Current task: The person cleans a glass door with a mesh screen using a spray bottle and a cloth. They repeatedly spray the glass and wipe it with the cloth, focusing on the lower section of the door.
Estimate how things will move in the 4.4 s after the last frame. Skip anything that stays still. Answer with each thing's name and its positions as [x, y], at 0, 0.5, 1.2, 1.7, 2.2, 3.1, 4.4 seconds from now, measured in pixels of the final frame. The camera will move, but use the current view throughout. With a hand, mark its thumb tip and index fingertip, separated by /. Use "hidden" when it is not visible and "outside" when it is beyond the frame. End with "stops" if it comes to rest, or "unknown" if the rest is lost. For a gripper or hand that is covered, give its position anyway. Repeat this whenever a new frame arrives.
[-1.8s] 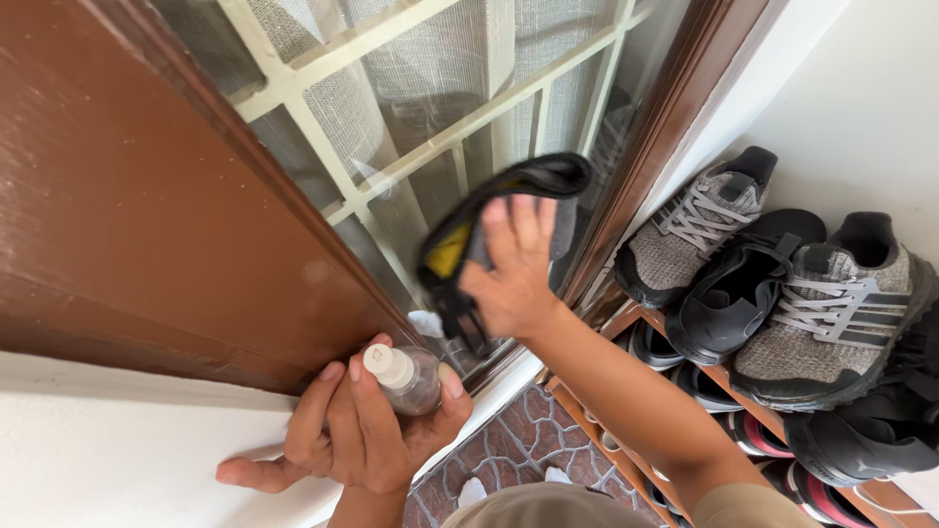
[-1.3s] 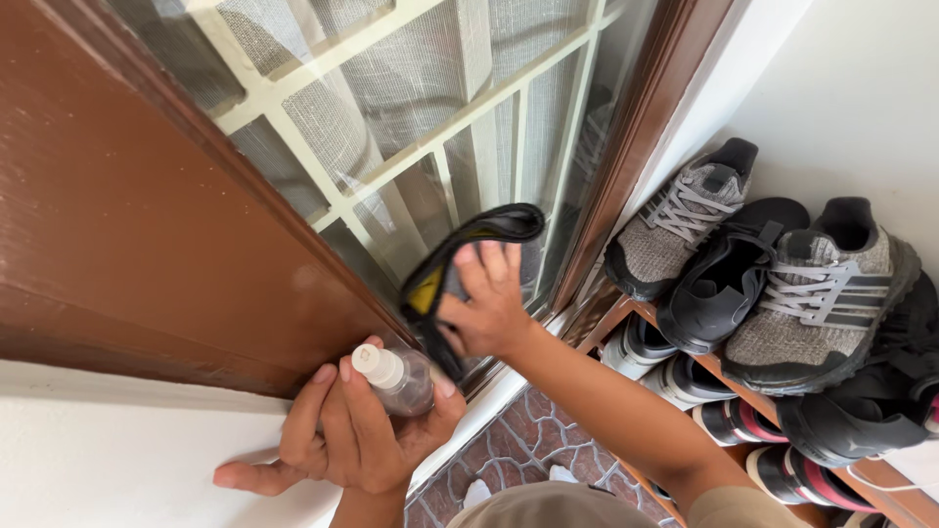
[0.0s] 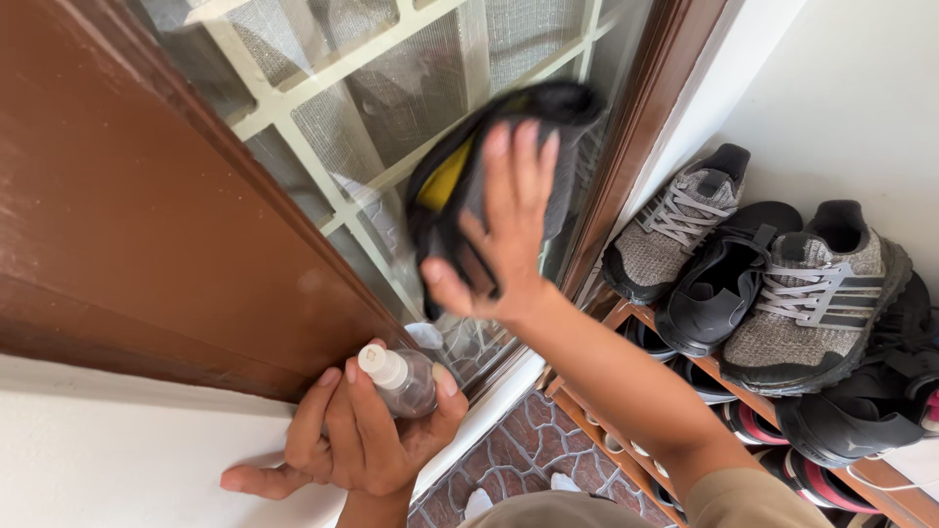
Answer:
small clear spray bottle: [401, 380] [401, 377] [401, 379] [400, 380] [403, 381] [391, 379] [466, 390]
gray and yellow cloth: [496, 191] [512, 187] [469, 238] [458, 258] [513, 182] [568, 170] [596, 339]
left hand: [434, 372]/[355, 363] [437, 371]/[356, 356] [435, 371]/[357, 355] [436, 378]/[353, 356] [436, 376]/[358, 356] [423, 367]/[344, 358] [494, 367]/[427, 349]
right hand: [440, 269]/[454, 210] [456, 257]/[473, 212] [413, 292]/[417, 239] [415, 302]/[412, 268] [442, 264]/[464, 191] [523, 216]/[556, 140] [599, 354]/[604, 325]

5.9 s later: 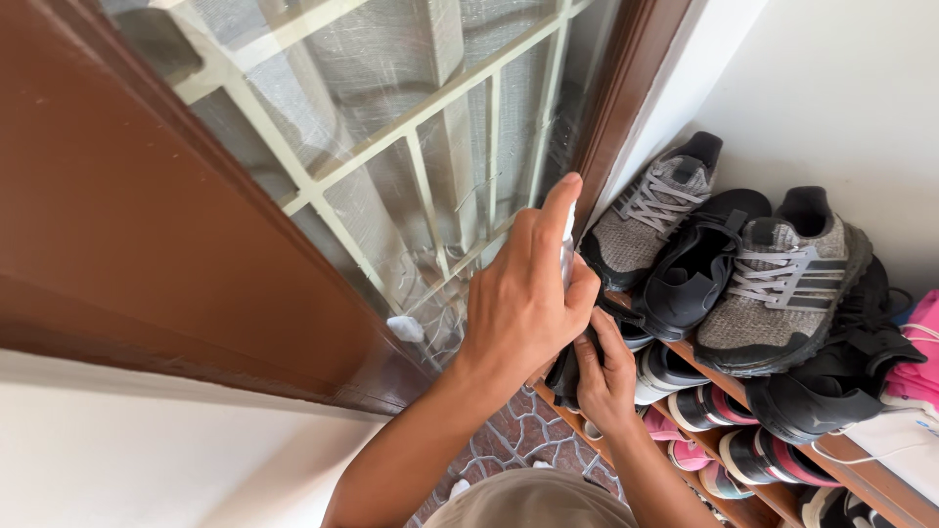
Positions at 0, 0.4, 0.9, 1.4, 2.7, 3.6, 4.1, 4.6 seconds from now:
small clear spray bottle: [566, 252] [533, 275] [354, 403] [360, 384] stops
gray and yellow cloth: [584, 352] [595, 298] [553, 86] [560, 104] [462, 250] [438, 262] [433, 238] [452, 205]
left hand: [574, 259]/[566, 178] [551, 289]/[524, 230] [401, 387]/[308, 379] [404, 369]/[315, 376] [398, 364]/[304, 375] [400, 361]/[310, 366] [403, 358]/[312, 366] [407, 365]/[316, 374]
right hand: [576, 333]/[576, 308] [592, 313]/[602, 287] [557, 132]/[562, 63] [518, 174]/[539, 108] [418, 291]/[455, 225] [381, 320]/[390, 262] [386, 303]/[404, 239] [413, 221]/[454, 153]

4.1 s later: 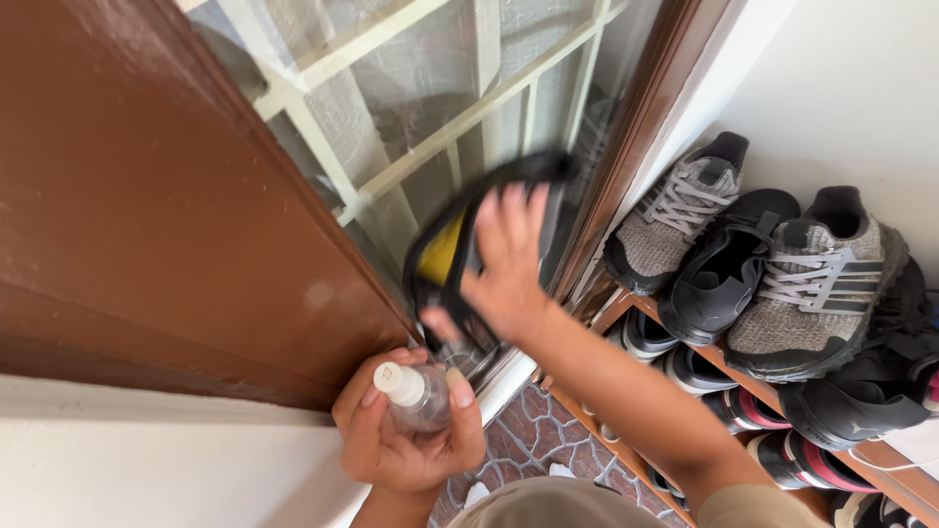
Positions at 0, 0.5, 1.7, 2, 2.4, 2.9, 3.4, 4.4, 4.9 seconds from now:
small clear spray bottle: [415, 396] [419, 402] [413, 387] [414, 380] [419, 380] stops
gray and yellow cloth: [477, 249] [494, 216] [491, 240] [542, 205] [484, 266] [522, 222] [544, 201] [513, 232] [516, 219]
left hand: [455, 375]/[372, 388] [459, 383]/[376, 396] [428, 360]/[367, 355] [435, 357]/[368, 343] [437, 360]/[386, 346] [433, 357]/[384, 342] [444, 356]/[391, 343] stops
right hand: [428, 316]/[448, 252] [455, 232]/[496, 162] [444, 310]/[469, 227] [486, 273]/[509, 201] [429, 323]/[442, 261] [461, 286]/[484, 220] [480, 263]/[503, 199] [454, 296]/[497, 212] [457, 281]/[507, 194]

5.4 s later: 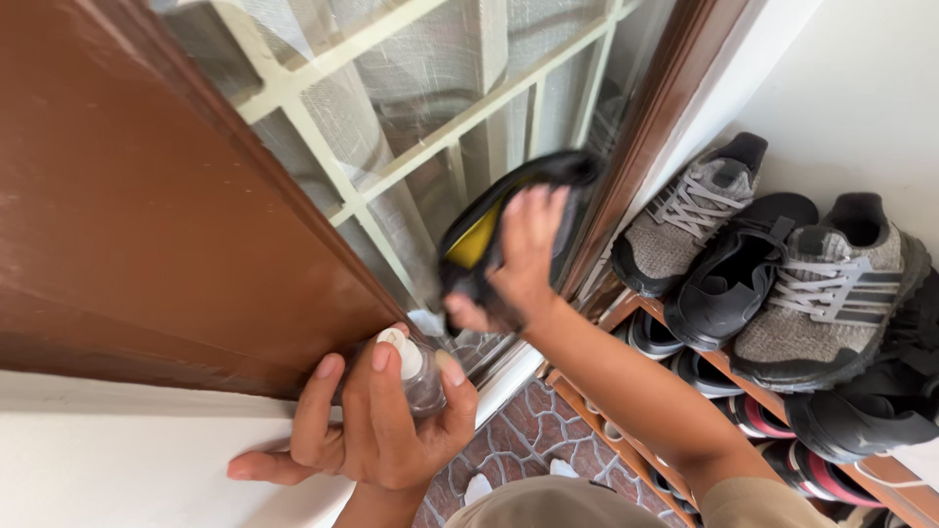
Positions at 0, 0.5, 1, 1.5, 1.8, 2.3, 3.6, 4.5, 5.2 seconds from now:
gray and yellow cloth: [506, 235] [478, 261] [495, 240] [493, 239] [539, 185] [545, 189] [542, 172] [562, 165] [605, 118]
right hand: [446, 298]/[466, 230] [424, 315]/[452, 249] [439, 307]/[467, 224] [435, 306]/[464, 234] [468, 257]/[504, 173] [486, 256]/[501, 199] [484, 250]/[524, 154] [507, 244]/[529, 168] [537, 196]/[574, 110]

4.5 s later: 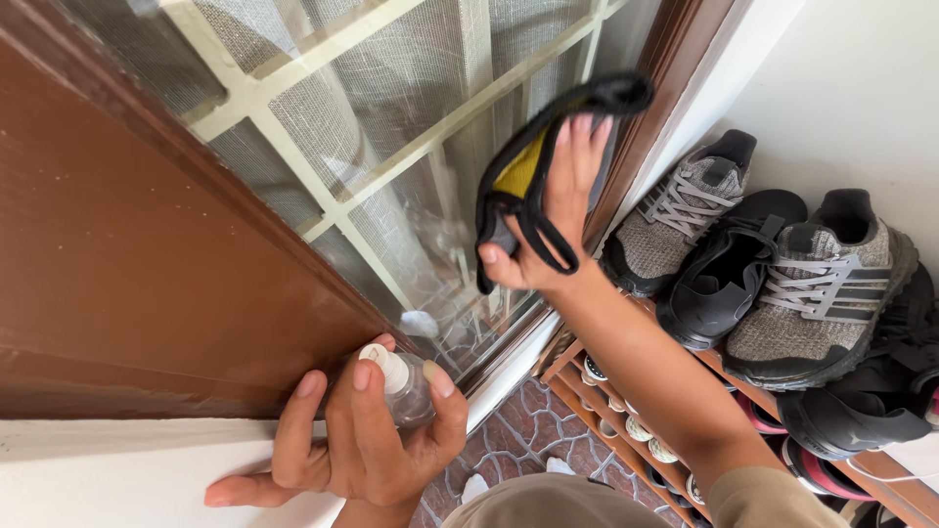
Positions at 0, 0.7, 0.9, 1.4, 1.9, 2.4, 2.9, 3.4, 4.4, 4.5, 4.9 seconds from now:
gray and yellow cloth: [549, 169] [591, 121] [543, 183] [578, 173] [552, 185] [549, 174] [538, 157] [503, 193] [497, 199] [466, 254] [465, 246]
right hand: [494, 249]/[514, 173] [524, 201]/[560, 113] [487, 249]/[532, 155] [520, 231]/[538, 163] [497, 253]/[531, 167] [495, 243]/[537, 153] [478, 236]/[510, 161] [442, 273]/[466, 227] [438, 280]/[461, 236] [409, 313]/[423, 258] [417, 298]/[419, 258]

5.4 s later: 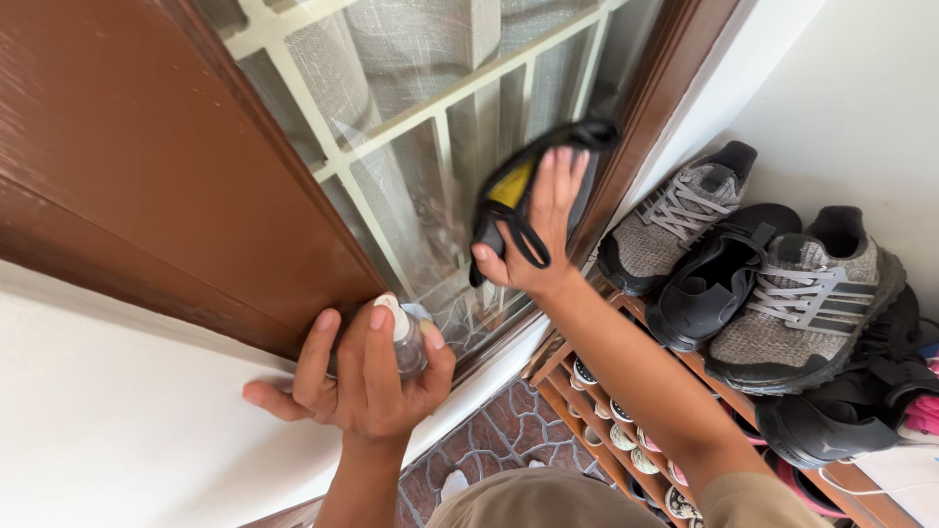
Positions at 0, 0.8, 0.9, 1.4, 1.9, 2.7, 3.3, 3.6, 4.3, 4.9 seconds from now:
small clear spray bottle: [403, 337] [435, 387] [432, 393] [497, 389] [516, 406] [488, 387] [480, 383] [467, 371] [519, 382] [523, 395]
gray and yellow cloth: [534, 194] [482, 222] [459, 245] [551, 346] [558, 391] [541, 382] [560, 404] [547, 371] [586, 413] [606, 390]
left hand: [423, 326]/[382, 307] [453, 371]/[407, 359] [454, 376]/[403, 367] [518, 390]/[485, 352] [553, 408]/[542, 378] [530, 388]/[507, 401] [508, 370]/[500, 385] [491, 350]/[489, 347] [555, 387]/[550, 366] [538, 406]/[535, 373]
right hand: [476, 247]/[499, 198] [438, 275]/[448, 242] [430, 285]/[422, 265] [554, 358]/[555, 330] [585, 385]/[567, 362] [571, 378]/[588, 331] [630, 433]/[639, 419] [640, 407]/[641, 400] [631, 425]/[636, 417] [650, 369]/[645, 352]

